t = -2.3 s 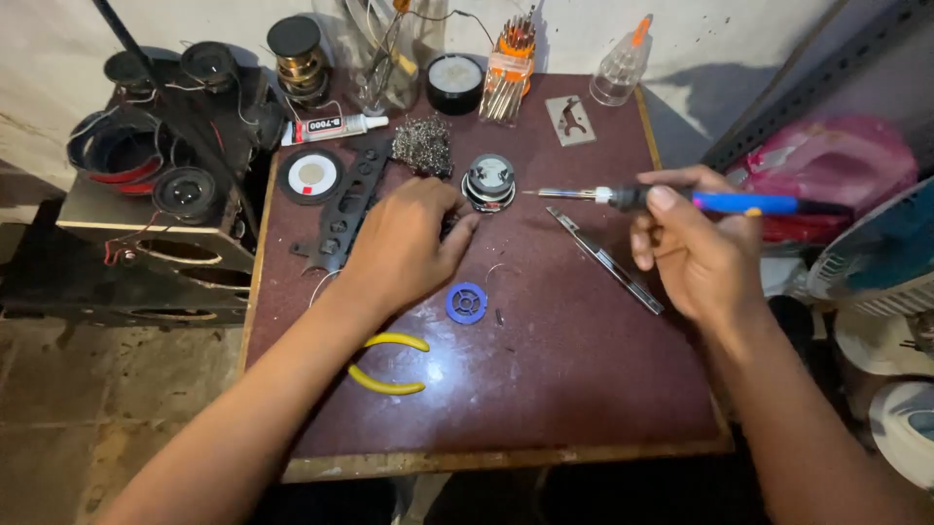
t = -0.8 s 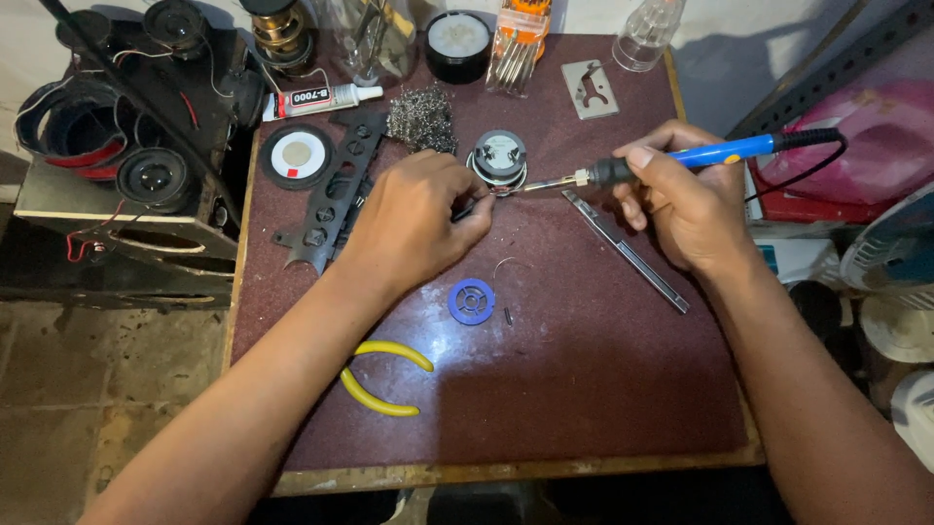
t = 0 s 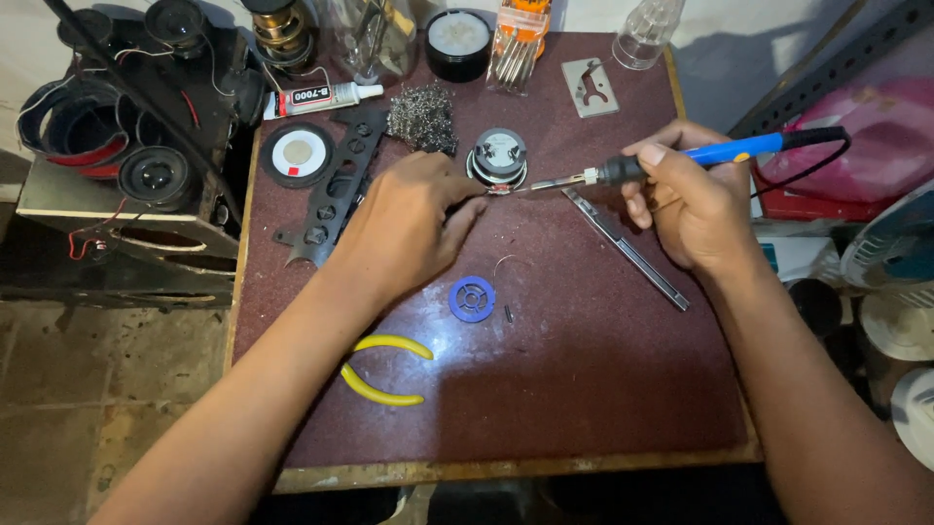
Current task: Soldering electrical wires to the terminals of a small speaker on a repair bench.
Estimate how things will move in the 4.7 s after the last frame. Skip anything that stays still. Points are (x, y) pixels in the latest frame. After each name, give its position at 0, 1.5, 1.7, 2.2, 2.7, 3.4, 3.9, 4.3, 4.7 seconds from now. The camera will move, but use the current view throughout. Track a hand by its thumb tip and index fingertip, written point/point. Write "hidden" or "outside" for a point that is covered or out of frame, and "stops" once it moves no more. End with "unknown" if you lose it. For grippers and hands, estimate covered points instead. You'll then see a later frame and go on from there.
short thin copper wire: (493, 194) hidden hidden hidden hidden hidden hidden hidden (516, 184)
left hand: (477, 204)/(483, 194) (490, 200)/(487, 200) (491, 201)/(487, 199) (490, 198)/(490, 199) (490, 200)/(489, 199) (493, 198)/(490, 198) (493, 200)/(485, 205) (493, 198)/(484, 201) (481, 185)/(489, 180)

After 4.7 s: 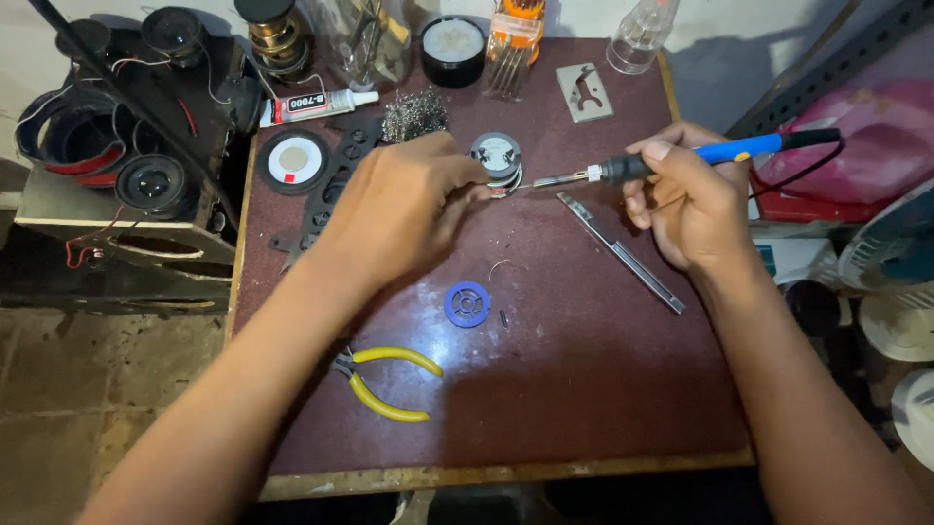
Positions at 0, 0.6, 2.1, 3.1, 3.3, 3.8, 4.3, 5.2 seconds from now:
blue soldering iron: (673, 160) (691, 141) (691, 248) (712, 154) (691, 155) (654, 142) (647, 135) (640, 134)
short thin copper wire: (511, 188) (497, 187) (577, 245) hidden hidden (500, 194) stops
left hand: (476, 190)/(484, 184) (504, 190)/(503, 186) (553, 245)/(558, 241) (473, 188)/(486, 186) (477, 193)/(482, 188) (492, 190)/(479, 188) (486, 188)/(473, 192) (486, 192)/(470, 195)
right hand: (652, 149)/(631, 151) (688, 127)/(653, 97) (621, 261)/(657, 205) (697, 151)/(666, 124) (674, 152)/(654, 149) (634, 139)/(631, 150) (623, 127)/(621, 138) (617, 130)/(615, 141)

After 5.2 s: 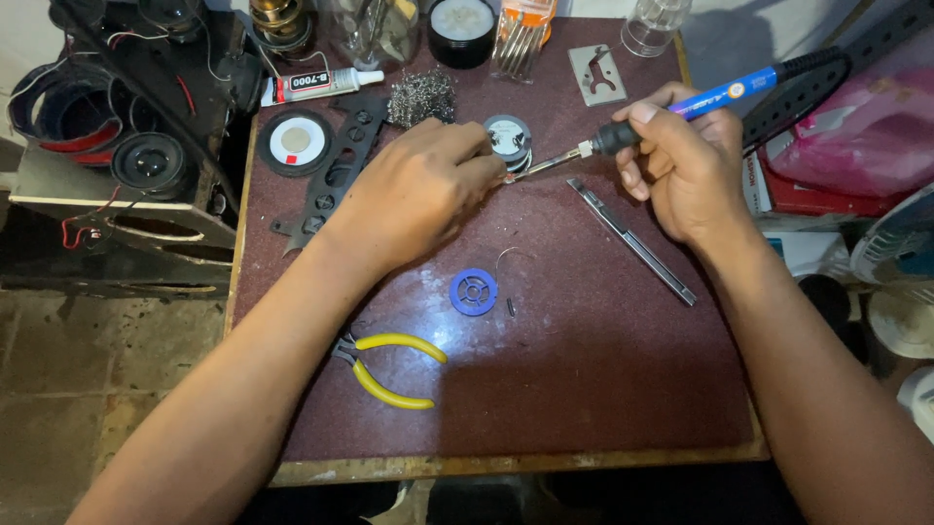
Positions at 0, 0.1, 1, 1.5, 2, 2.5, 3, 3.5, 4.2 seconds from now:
blue soldering iron: (657, 118) (656, 118) (654, 117) (653, 118) (676, 114) (687, 111) (689, 110) (684, 112) (659, 118)
left hand: (495, 177)/(478, 180) (496, 176)/(478, 181) (494, 173)/(478, 179) (495, 172)/(474, 179) (494, 176)/(477, 178) (492, 173)/(497, 173) stops
right hand: (632, 113)/(630, 126) (633, 112)/(631, 123) (629, 110)/(625, 123) (627, 113)/(622, 125) (655, 108)/(653, 124) (668, 104)/(651, 112) (672, 106)/(648, 112) (663, 107)/(642, 116) (637, 113)/(623, 121)

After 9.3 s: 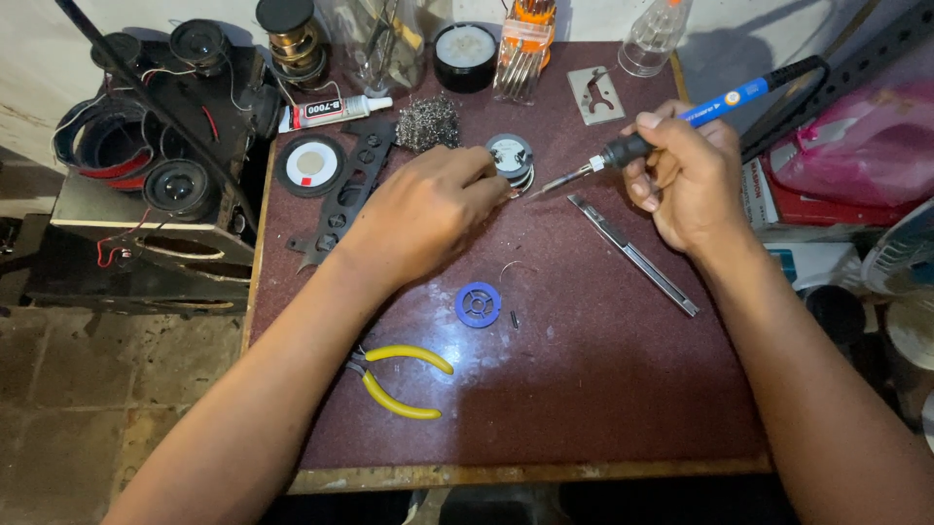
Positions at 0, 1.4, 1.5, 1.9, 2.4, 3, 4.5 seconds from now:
right hand: (644, 119)/(636, 133) (630, 122)/(619, 137) (631, 122)/(620, 137) (628, 122)/(618, 137) (630, 129)/(630, 144) (629, 127)/(633, 145) (624, 124)/(624, 141)

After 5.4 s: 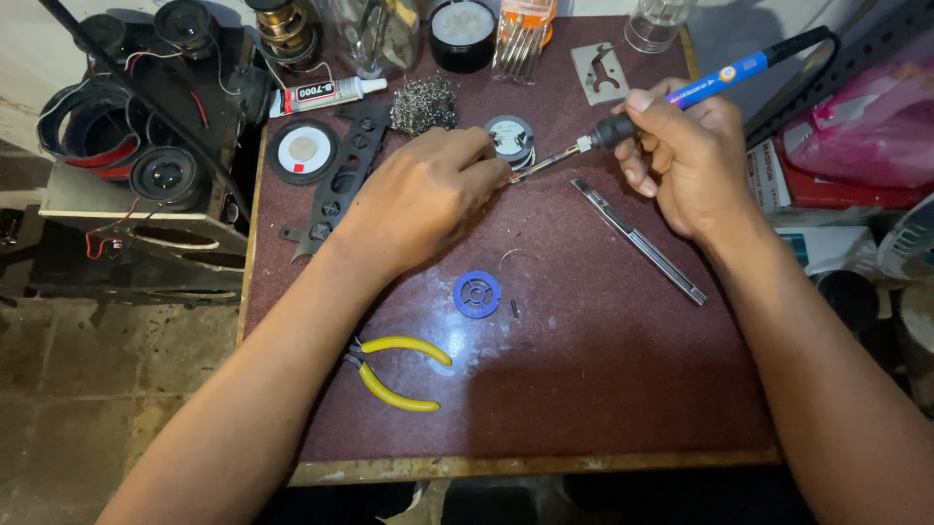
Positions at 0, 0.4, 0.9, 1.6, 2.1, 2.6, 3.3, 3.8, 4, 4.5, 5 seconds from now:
blue soldering iron: (654, 108) (669, 107) (669, 106) (659, 107) (655, 108) (683, 106) (718, 91) (775, 268) (725, 318) (698, 328) (688, 336)
short thin copper wire: (514, 178) (514, 177) (514, 178) (514, 178) (514, 178) (515, 178) (549, 212) (587, 405) (578, 394) (567, 391) (577, 381)
left hand: (494, 180)/(486, 178) (495, 179)/(486, 177) (495, 179)/(483, 179) (494, 181)/(481, 183) (498, 183)/(483, 181) (485, 184)/(493, 181) (520, 226)/(533, 201) (553, 412)/(558, 396) (544, 415)/(552, 388) (515, 426)/(537, 380) (500, 450)/(545, 396)
right hand: (630, 101)/(630, 119) (643, 101)/(643, 121) (646, 100)/(648, 121) (634, 103)/(636, 122) (633, 102)/(636, 118) (660, 96)/(658, 118) (702, 75)/(676, 86) (730, 282)/(744, 215) (663, 341)/(684, 276) (612, 359)/(657, 294) (599, 375)/(646, 309)

